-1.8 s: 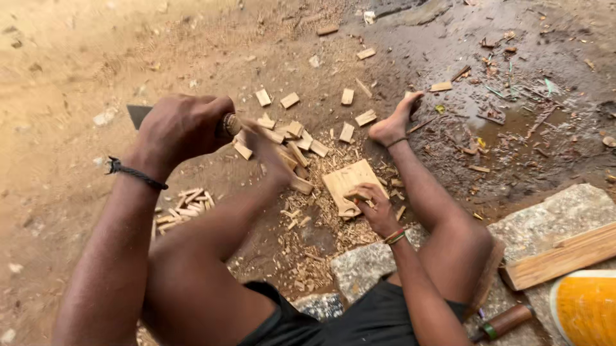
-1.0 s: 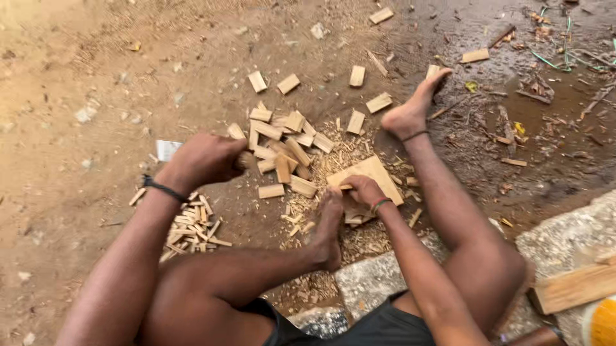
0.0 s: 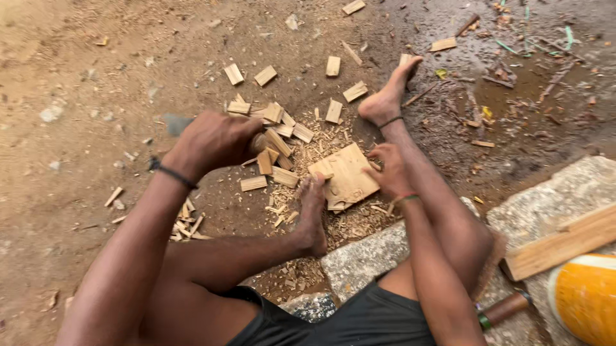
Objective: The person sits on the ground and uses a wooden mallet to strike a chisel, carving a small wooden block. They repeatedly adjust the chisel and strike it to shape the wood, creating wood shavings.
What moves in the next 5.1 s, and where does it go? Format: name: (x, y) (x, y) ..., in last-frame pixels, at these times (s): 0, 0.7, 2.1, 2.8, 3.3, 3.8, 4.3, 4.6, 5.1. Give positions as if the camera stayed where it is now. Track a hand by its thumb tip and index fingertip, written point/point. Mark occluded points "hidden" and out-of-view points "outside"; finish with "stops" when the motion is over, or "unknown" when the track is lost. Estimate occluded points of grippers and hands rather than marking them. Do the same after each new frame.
wide chisel with wooden handle: (226, 136) (358, 148) (349, 164) (321, 166) (346, 161) (349, 163) (344, 151) (351, 163) (345, 163)
wooden mallet: (493, 259) (491, 278) outside (371, 175) (536, 198) (571, 209) (586, 259) (561, 194) (371, 169)
left hand: (257, 133)/(245, 138) (376, 153)/(368, 142) (366, 175)/(356, 168) (364, 177)/(357, 170) (364, 169)/(354, 165) (366, 172)/(356, 167) (362, 159)/(354, 156) (366, 173)/(355, 167) (360, 177)/(355, 163)
right hand: (366, 174)/(374, 156) (462, 314)/(470, 309) (575, 305)/outside (404, 225)/(423, 196) (453, 233)/(500, 222) (445, 227)/(509, 222) (465, 223)/(517, 221) (439, 217)/(474, 211) (405, 214)/(422, 179)

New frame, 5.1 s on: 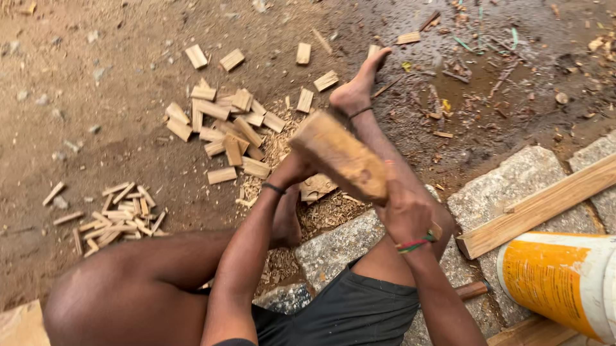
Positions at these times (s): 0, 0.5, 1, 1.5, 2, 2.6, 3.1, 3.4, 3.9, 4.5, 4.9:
wide chisel with wooden handle: (317, 153) (311, 153) (313, 151) (299, 147) (300, 147) (300, 148) (300, 151) (298, 149) (296, 149) (288, 143) (289, 140)
wooden mallet: (342, 159) (389, 155) (430, 157) (441, 137) (322, 160) (388, 141) (370, 139) (384, 136) (385, 137) (382, 132) (369, 117)
left hand: (331, 166)/(325, 152) (329, 162)/(321, 156) (330, 159)/(319, 154) (319, 156)/(310, 152) (313, 166)/(311, 146) (321, 158)/(309, 154) (318, 160)/(309, 157) (316, 156)/(307, 153) (315, 156)/(306, 154) (309, 157)/(302, 151) (311, 148)/(302, 145)
right hand: (376, 202)/(393, 168) (384, 208)/(424, 176) (393, 207)/(440, 188) (392, 196)/(457, 174) (363, 196)/(369, 156) (381, 197)/(423, 165) (372, 193)/(415, 160) (375, 194)/(422, 161) (371, 196)/(419, 165) (367, 192)/(416, 160) (362, 181)/(415, 145)

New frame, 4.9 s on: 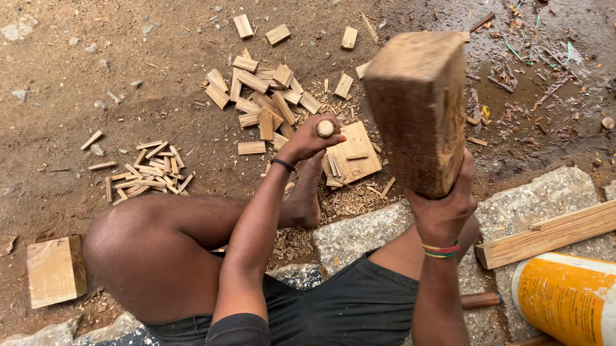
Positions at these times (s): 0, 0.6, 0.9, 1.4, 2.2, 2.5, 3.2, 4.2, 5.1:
wide chisel with wooden handle: (325, 129) (333, 136) hidden hidden hidden (337, 150) hidden (324, 120) (77, 68)
wooden mallet: (420, 113) (383, 116) (357, 149) (356, 149) (362, 145) (379, 144) (350, 157) (482, 269) (454, 270)
left hand: (346, 140)/(336, 135) (346, 148)/(340, 135) (340, 156)/(340, 140) (340, 158)/(340, 144) (342, 156)/(343, 143) (342, 164)/(345, 150) (333, 161)/(336, 147) (350, 120)/(341, 119) (178, 69)/(166, 66)
right hand: (400, 178)/(465, 147) (393, 173)/(444, 139) (405, 178)/(420, 143) (405, 182)/(410, 145) (401, 182)/(415, 146) (392, 188)/(428, 164) (389, 187)/(397, 158) (445, 294)/(461, 293) (362, 174)/(380, 165)

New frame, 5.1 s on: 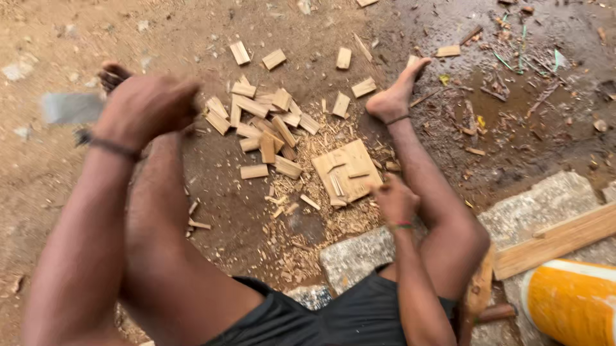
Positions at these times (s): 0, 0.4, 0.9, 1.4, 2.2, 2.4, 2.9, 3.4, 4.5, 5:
wide chisel with wooden handle: (96, 108) (93, 154) (95, 171) (90, 170) (88, 173) (89, 176) (96, 178) (95, 175) (96, 175) (79, 166)
small wooden block: (309, 124) (309, 124) (309, 124) (309, 124) (309, 124) (309, 124) (309, 124) (309, 124) (302, 122) (351, 131)
bunch of split wooden sticks: (337, 185) (332, 178) (339, 169) (266, 199) hidden hidden hidden hidden hidden hidden
left hand: (189, 100)/(177, 98) (165, 148)/(152, 136) (164, 160)/(155, 144) (161, 156)/(154, 143) (162, 156)/(149, 150) (162, 158)/(147, 147) (166, 153)/(156, 140) (172, 158)/(162, 145) (165, 156)/(152, 143) (158, 152)/(149, 135)
right hand: (369, 185)/(386, 175) (327, 177)/(337, 176) (332, 175)/(342, 168) (261, 209)/(272, 193) (308, 198)/(310, 191) (309, 195)/(313, 190) (247, 204)/(253, 190) (338, 226)/(336, 211) (296, 130)/(304, 111) (350, 132)/(344, 122)

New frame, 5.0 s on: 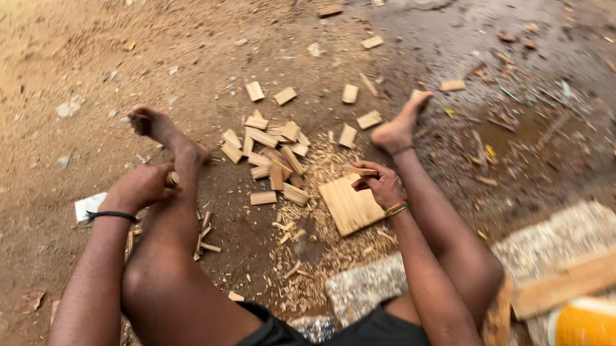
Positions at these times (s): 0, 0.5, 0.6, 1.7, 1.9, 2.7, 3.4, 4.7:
wide chisel with wooden handle: (104, 202) (183, 139) (201, 132) (250, 147) (265, 144) (362, 180) (368, 202) (365, 185)
wooden mallet: (500, 312) (500, 312) (500, 312) (500, 312) (500, 312) (492, 319) (479, 307) (604, 254)
small wooden block: (363, 172) (381, 196) (381, 198) (352, 204) (355, 203) hidden hidden hidden
left hand: (176, 190)/(170, 174) (270, 132)/(254, 131) (292, 131)/(277, 129) (304, 147)/(296, 139) (323, 143)/(313, 141) (378, 182)/(370, 177) (375, 216)/(375, 199) (382, 193)/(370, 190)
right hand: (361, 174)/(355, 164) (382, 205)/(379, 197) (379, 205)/(377, 197) (358, 209)/(350, 199) (361, 209)/(355, 196) (492, 331)/(501, 339) (450, 340)/(492, 340) (510, 262)/(586, 270)

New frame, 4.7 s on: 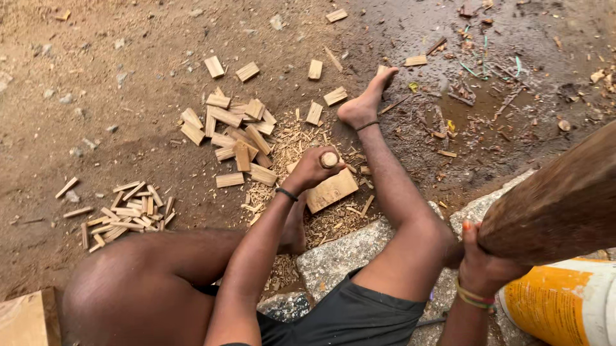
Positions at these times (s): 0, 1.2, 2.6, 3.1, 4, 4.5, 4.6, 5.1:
wooden mallet: (549, 207) (343, 161) (408, 162) (414, 160) (384, 124) (369, 133) (378, 126) (366, 153)
left hand: (346, 167)/(335, 165) (335, 175)/(333, 155) (342, 168)/(331, 166) (342, 170)/(333, 166) (340, 165)/(330, 162) (341, 172)/(333, 168) (343, 170)/(335, 164) (334, 176)/(329, 168)
right hand: (468, 223)/(533, 223) (385, 192)/(391, 154) (398, 212)/(448, 178) (401, 209)/(455, 179) (393, 179)/(451, 146) (388, 181)/(432, 141) (389, 183)/(440, 144) (380, 197)/(419, 160)

